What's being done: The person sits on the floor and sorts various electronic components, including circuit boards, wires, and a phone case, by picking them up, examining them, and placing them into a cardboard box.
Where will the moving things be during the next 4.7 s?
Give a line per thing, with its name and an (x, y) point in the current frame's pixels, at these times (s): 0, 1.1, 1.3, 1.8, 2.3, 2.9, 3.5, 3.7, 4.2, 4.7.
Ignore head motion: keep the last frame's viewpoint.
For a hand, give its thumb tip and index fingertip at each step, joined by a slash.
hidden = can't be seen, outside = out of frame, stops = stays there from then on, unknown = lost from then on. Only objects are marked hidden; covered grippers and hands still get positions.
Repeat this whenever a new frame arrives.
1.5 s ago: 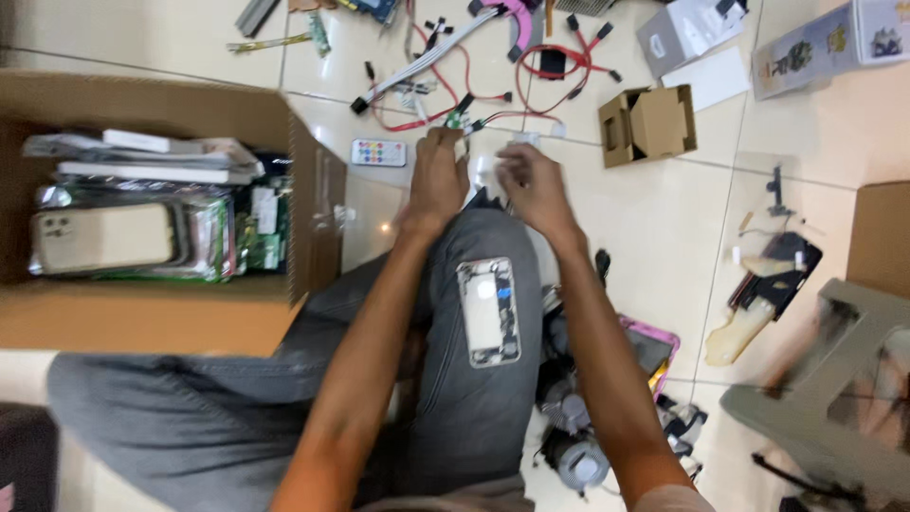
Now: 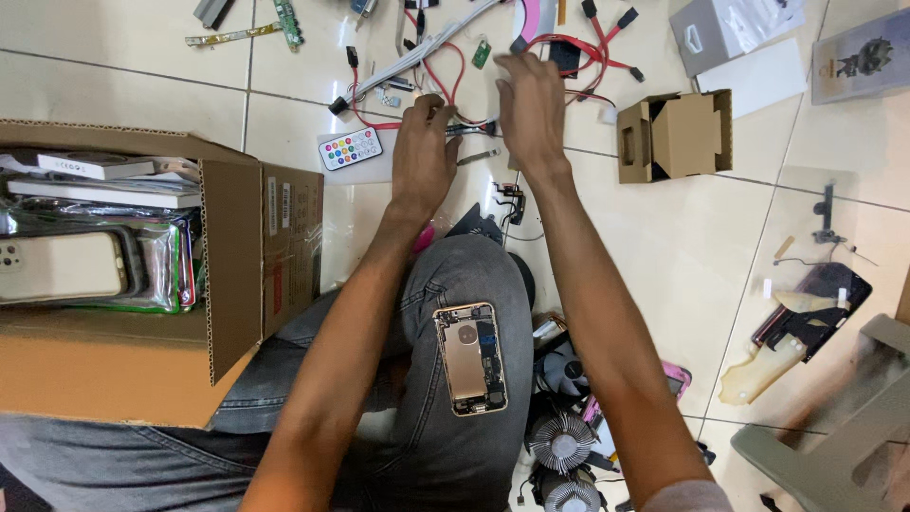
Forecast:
narrow green circuit board with amber flex cable: (277, 26) (242, 33) (251, 52) (423, 147) (430, 308) (328, 376) (318, 392) (326, 383) (306, 393) (293, 415)
small green circuit board with white ribbon cable: (482, 54) (361, 51) (348, 73) (453, 160) hidden hidden hidden hidden hidden hidden
left hand: (452, 138)/(454, 106) (308, 54)/(259, 12) (291, 73)/(280, 43) (418, 165)/(405, 103) (402, 336)/(380, 273) (293, 393)/(292, 339) (290, 413)/(289, 355) (313, 400)/(303, 345) (294, 404)/(267, 353) (278, 436)/(246, 381)
right hand: (508, 79)/(495, 55) (371, 42)/(366, 39) (350, 71)/(351, 62) (453, 154)/(439, 140) (476, 308)/(457, 266) (347, 384)/(350, 345) (332, 396)/(340, 360) (333, 399)/(342, 360) (315, 411)/(323, 374) (309, 427)/(321, 395)

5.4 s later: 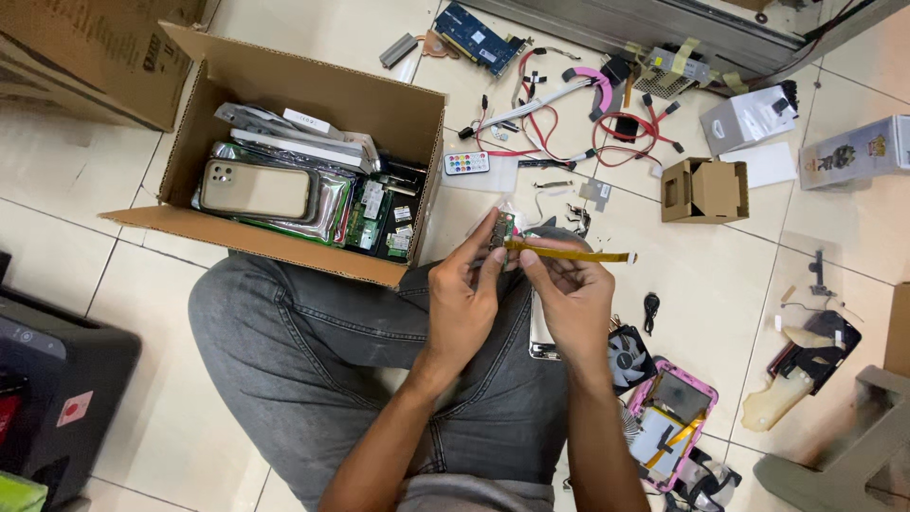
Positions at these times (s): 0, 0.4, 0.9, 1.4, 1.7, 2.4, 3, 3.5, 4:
narrow green circuit board with amber flex cable: (512, 242) (509, 249) (467, 244) (456, 254) (459, 251) (460, 259) (451, 250) (446, 236) (455, 234)
small green circuit board with white ribbon cable: hidden hidden (527, 237) (511, 243) (502, 247) (480, 256) (512, 255) (523, 269) (489, 255)
left hand: (499, 250)/(494, 206) (501, 261)/(492, 228) (460, 254)/(453, 238) (453, 260)/(443, 252) (457, 256)/(447, 252) (457, 269)/(443, 260) (449, 264)/(438, 245) (440, 244)/(440, 212) (450, 251)/(457, 217)
right hand: (521, 254)/(529, 235) (519, 260)/(527, 243) (523, 254)/(525, 241) (455, 263)/(475, 248) (467, 256)/(484, 245) (470, 269)/(480, 259) (495, 263)/(497, 242) (500, 273)/(500, 254) (458, 260)/(474, 245)

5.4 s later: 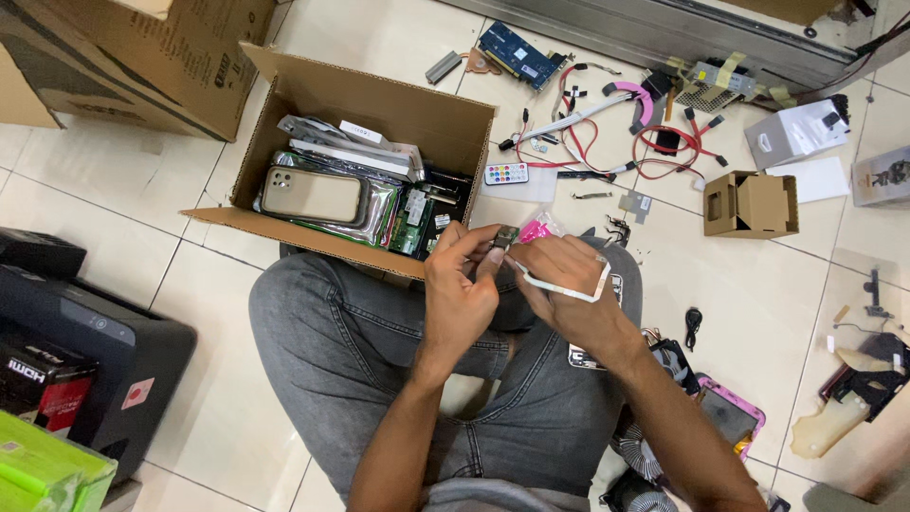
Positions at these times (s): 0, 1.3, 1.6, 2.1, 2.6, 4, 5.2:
narrow green circuit board with amber flex cable: (506, 238) (518, 231) (520, 238) (522, 241) (520, 241) (521, 254) (475, 213)
small green circuit board with white ribbon cable: (562, 289) (570, 269) (572, 271) (573, 273) (570, 272) (577, 246) (632, 244)
left hand: (498, 250)/(504, 231) (515, 250)/(504, 219) (521, 252)/(515, 226) (522, 253)/(513, 225) (517, 256)/(510, 225) (527, 255)/(517, 227) (459, 216)/(457, 192)
right hand: (513, 264)/(507, 258) (520, 259)/(529, 251) (520, 259)/(531, 248) (524, 257)/(530, 255) (521, 255)/(529, 254) (526, 256)/(530, 241) (606, 251)/(595, 231)

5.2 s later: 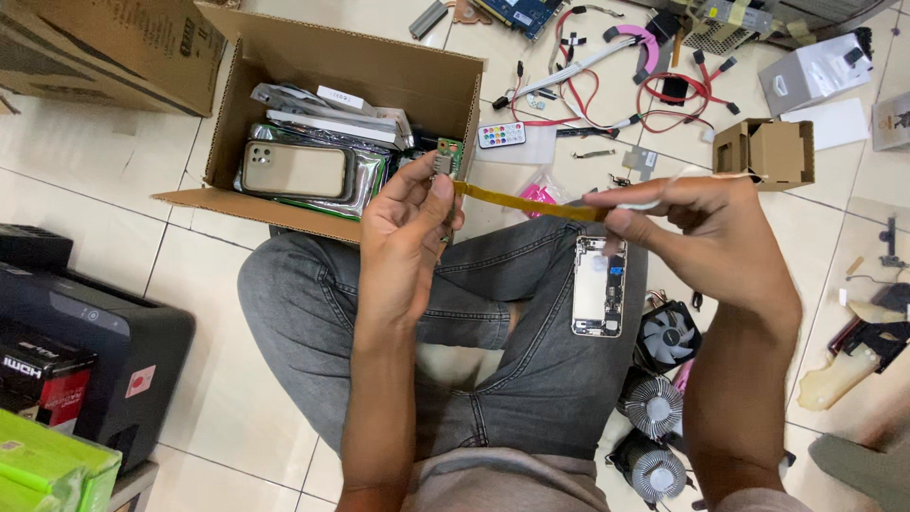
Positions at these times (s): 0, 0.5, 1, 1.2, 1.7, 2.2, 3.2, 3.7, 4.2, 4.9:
narrow green circuit board with amber flex cable: (462, 182) (447, 181) (444, 181) (442, 181) (462, 194) (473, 206) (733, 265) (741, 258) (745, 265) (745, 265)
small green circuit board with white ribbon cable: (637, 208) (666, 189) (646, 202) (674, 186) (674, 196) (683, 200) (817, 335) (768, 311) (772, 272) (772, 272)
left hand: (445, 186)/(442, 159) (431, 182)/(427, 161) (428, 181)/(424, 163) (428, 184)/(422, 160) (459, 200)/(448, 186) (461, 205)/(463, 201) (767, 267)/(758, 242) (766, 267)/(727, 245) (819, 240)/(808, 212) (574, 272)/(573, 249)
right hand: (607, 218)/(595, 195) (675, 182)/(659, 199) (595, 198)/(652, 202) (588, 194)/(671, 205) (618, 157)/(680, 198) (638, 151)/(697, 203) (828, 300)/(851, 327) (782, 296)/(790, 306) (790, 299)/(812, 286) (574, 311)/(635, 253)

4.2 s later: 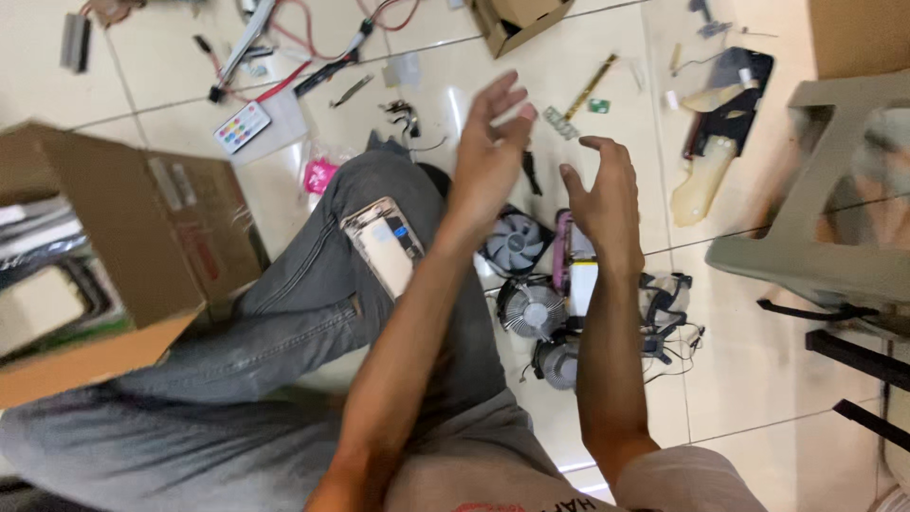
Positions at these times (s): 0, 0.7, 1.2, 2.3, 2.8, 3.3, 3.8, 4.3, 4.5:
gold phone housing with exposed internals: (385, 247) (380, 261) (379, 258) (74, 276) (235, 229) (240, 249) (250, 247) stops
bunch of green circuit cards with white labels: hidden (164, 269) (164, 269) (164, 269) (164, 269) (224, 266) (237, 269) stops
left hand: (526, 110)/(516, 75) (328, 272)/(319, 246) (286, 302)/(279, 276) (150, 354)/(129, 317) (131, 370)/(181, 338) (203, 286)/(209, 244) (218, 274)/(228, 260) (208, 275)/(240, 257) (220, 274)/(243, 255)
right hand: (567, 168)/(583, 141) (351, 312)/(357, 230) (370, 285)/(352, 243) outside (167, 212)/(129, 160) (176, 200)/(157, 194) (177, 186)/(171, 189) (202, 209)/(184, 185) (201, 213)/(179, 184)

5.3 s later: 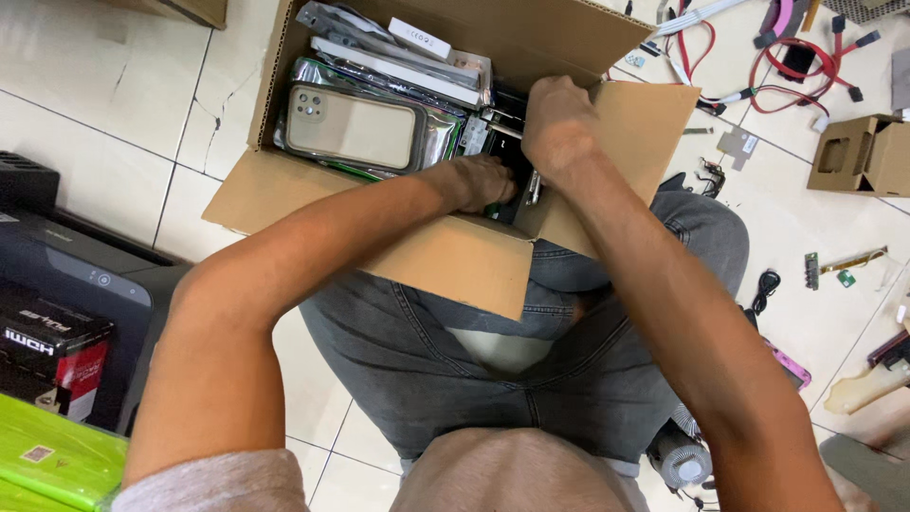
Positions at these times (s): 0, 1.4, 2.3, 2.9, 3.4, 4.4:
gold phone housing with exposed internals: (535, 182) (503, 184) (507, 181) (489, 191) stops
bunch of green circuit cards with white labels: (498, 203) hidden hidden hidden (511, 168) (485, 186)
left hand: (479, 202)/(495, 201) (480, 196)/(497, 155) (511, 157)/(509, 138) (491, 167)/(514, 154) (512, 182)/(514, 149) (489, 190)/(487, 169)
right hand: (551, 142)/(551, 114) (534, 137)/(546, 134) (529, 121)/(543, 109) (542, 128)/(547, 122) (505, 122)/(529, 138) (513, 174)/(512, 169)

